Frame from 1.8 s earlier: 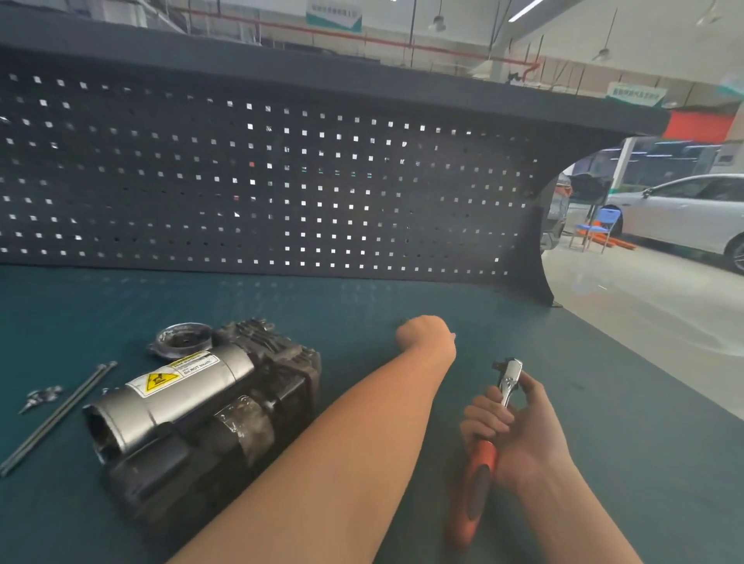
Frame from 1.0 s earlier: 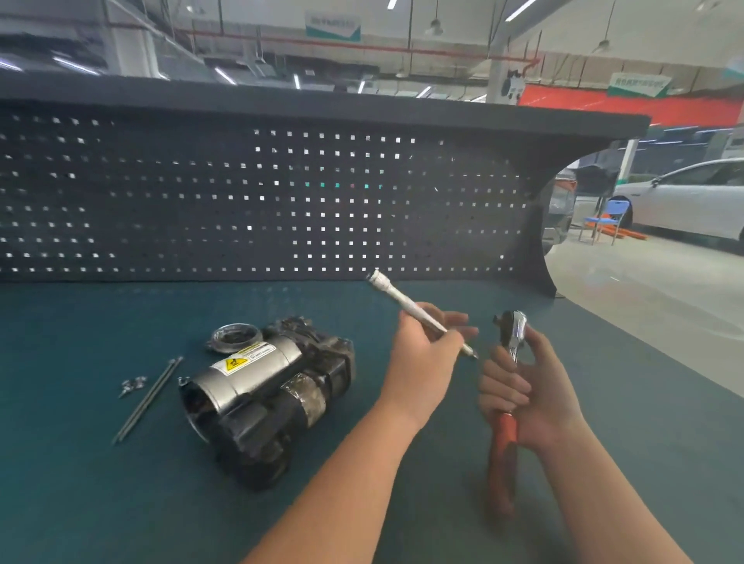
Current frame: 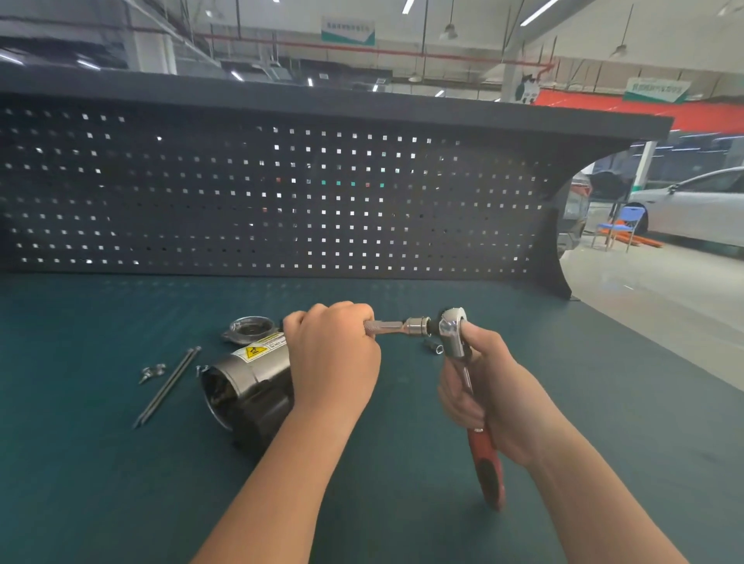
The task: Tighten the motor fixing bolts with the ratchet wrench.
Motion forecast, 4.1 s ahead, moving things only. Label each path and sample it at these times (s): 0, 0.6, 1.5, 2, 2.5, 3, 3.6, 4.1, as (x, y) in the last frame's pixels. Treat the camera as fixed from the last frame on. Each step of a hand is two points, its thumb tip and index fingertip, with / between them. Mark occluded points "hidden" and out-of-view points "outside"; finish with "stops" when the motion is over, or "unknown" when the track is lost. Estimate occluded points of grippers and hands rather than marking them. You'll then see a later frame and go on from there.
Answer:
red-handled ratchet wrench: (474, 416) (461, 438) (548, 384) (530, 392) (528, 393) (518, 396) (457, 415) (454, 422)
chrome extension bar: (360, 328) (360, 337) (551, 299) (521, 296) (515, 293) (495, 295) (393, 309) (380, 322)
small chrome bit socket: (437, 348) (439, 336) (441, 325) (314, 391) (327, 383) (324, 385) (274, 306) (273, 315)
left hand: (340, 338)/(355, 347) (350, 365)/(368, 356) (442, 355)/(455, 349) (317, 393)/(315, 372) (324, 378)/(327, 366) (319, 372)/(328, 359) (280, 295)/(293, 300) (286, 300)/(296, 307)
right hand: (451, 326)/(464, 398) (444, 314)/(444, 384) (595, 329)/(581, 349) (568, 323)/(559, 348) (562, 318)/(554, 345) (547, 317)/(539, 348) (471, 304)/(438, 345) (476, 314)/(442, 357)

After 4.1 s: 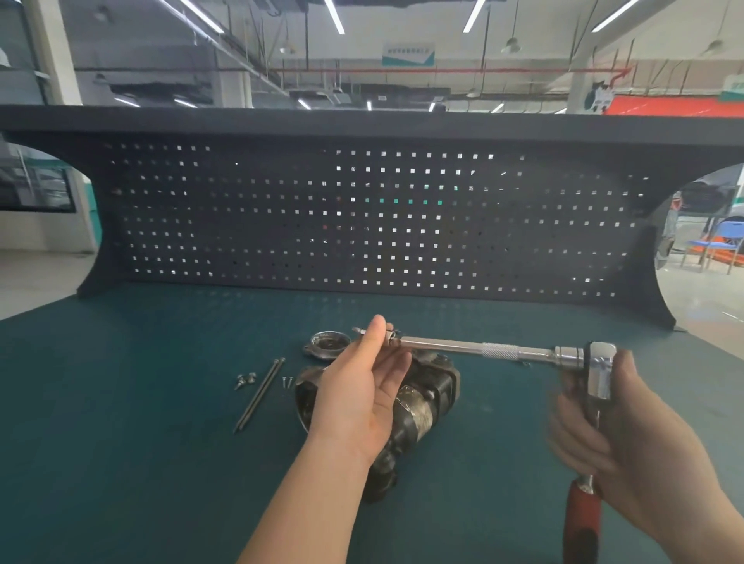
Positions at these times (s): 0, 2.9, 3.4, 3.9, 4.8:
red-handled ratchet wrench: (587, 471) hidden hidden outside (364, 495)
chrome extension bar: (491, 350) hidden hidden (368, 490) (346, 514)
small chrome bit socket: (384, 337) hidden hidden (409, 423) (411, 417)

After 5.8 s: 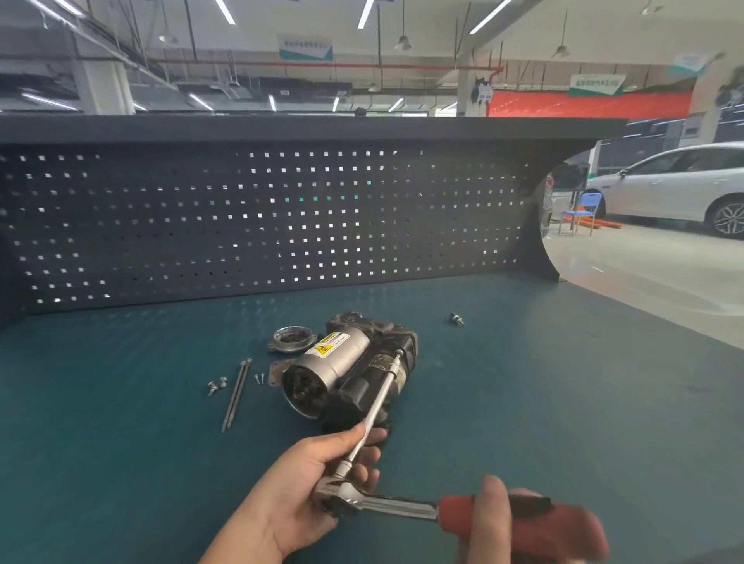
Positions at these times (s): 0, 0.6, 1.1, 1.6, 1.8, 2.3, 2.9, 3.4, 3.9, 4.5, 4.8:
red-handled ratchet wrench: hidden hidden hidden hidden hidden hidden (534, 397) (523, 384) stops

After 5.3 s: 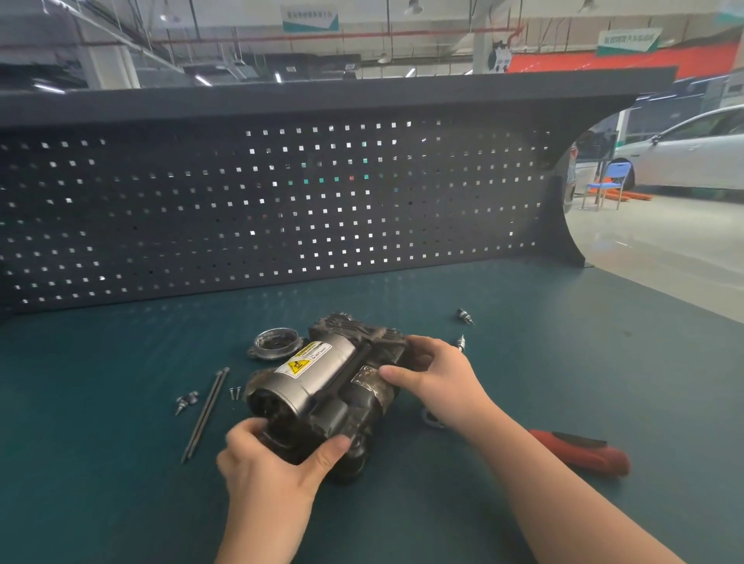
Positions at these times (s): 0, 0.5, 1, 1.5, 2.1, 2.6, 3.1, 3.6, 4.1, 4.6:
red-handled ratchet wrench: (537, 440) (537, 440) (526, 466) outside outside outside outside outside outside outside
chrome extension bar: hidden (445, 381) (483, 344) (351, 452) (345, 466) (342, 467) (345, 465) (350, 465) (334, 487) (348, 476)
small chrome bit socket: (462, 343) (462, 343) (502, 293) (374, 381) (369, 394) (366, 395) (373, 388) (376, 387) (367, 401) (373, 394)
left hand: (343, 437)/(275, 419) (354, 445)/(329, 445) (354, 422)/(368, 435) (355, 403)/(359, 450) (353, 420)/(335, 461) (355, 423)/(332, 464) (365, 437)/(362, 475) (364, 441)/(368, 476) (366, 445)/(367, 478) (362, 476)/(381, 512)
right hand: (377, 369)/(392, 341) (427, 355)/(457, 357) (471, 436)/(494, 436) (328, 545)/(361, 532) outside outside/(339, 561) outside/(345, 521) outside (398, 544)/(437, 549) (619, 530)/outside

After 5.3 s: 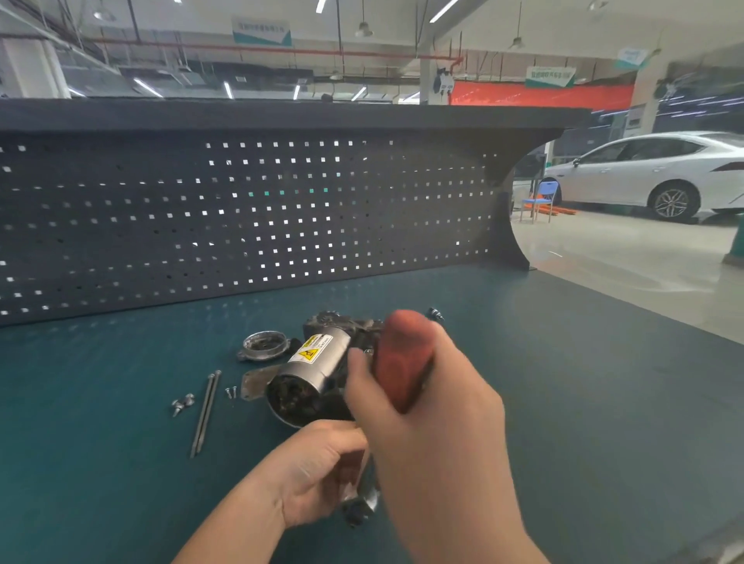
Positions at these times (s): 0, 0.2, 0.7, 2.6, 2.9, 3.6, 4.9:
red-handled ratchet wrench: (381, 424) (486, 470) (493, 449) hidden (412, 415) (504, 468) (474, 455)
chrome extension bar: (363, 454) (378, 428) (376, 415) hidden (380, 411) (383, 419) (379, 430)
small chrome bit socket: (387, 364) (387, 363) (384, 360) hidden (384, 360) (385, 361) (386, 382)
left hand: (403, 445)/(403, 446) (379, 438)/(401, 452) (386, 425)/(398, 436) unknown
right hand: (348, 371)/(379, 344) (528, 386)/(530, 436) (545, 376)/(532, 406) unknown

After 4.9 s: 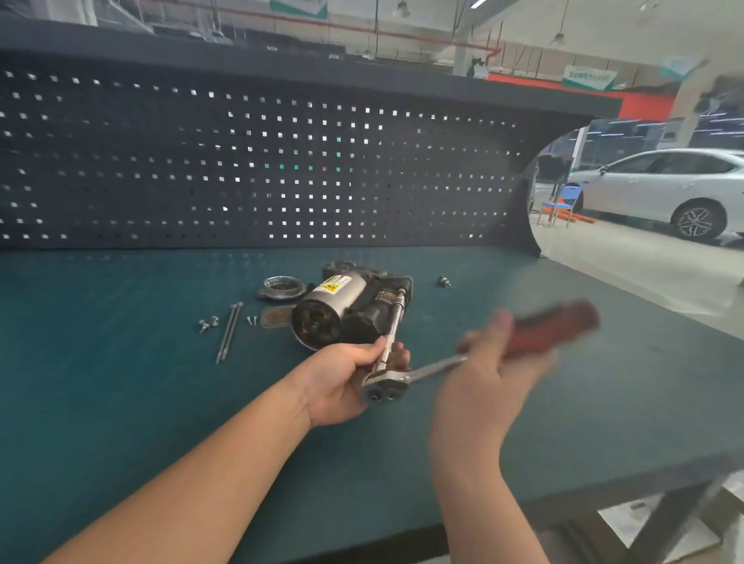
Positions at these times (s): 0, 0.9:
red-handled ratchet wrench: (471, 355) (483, 365)
right hand: (501, 300)/(511, 313) (537, 332)/(521, 336)

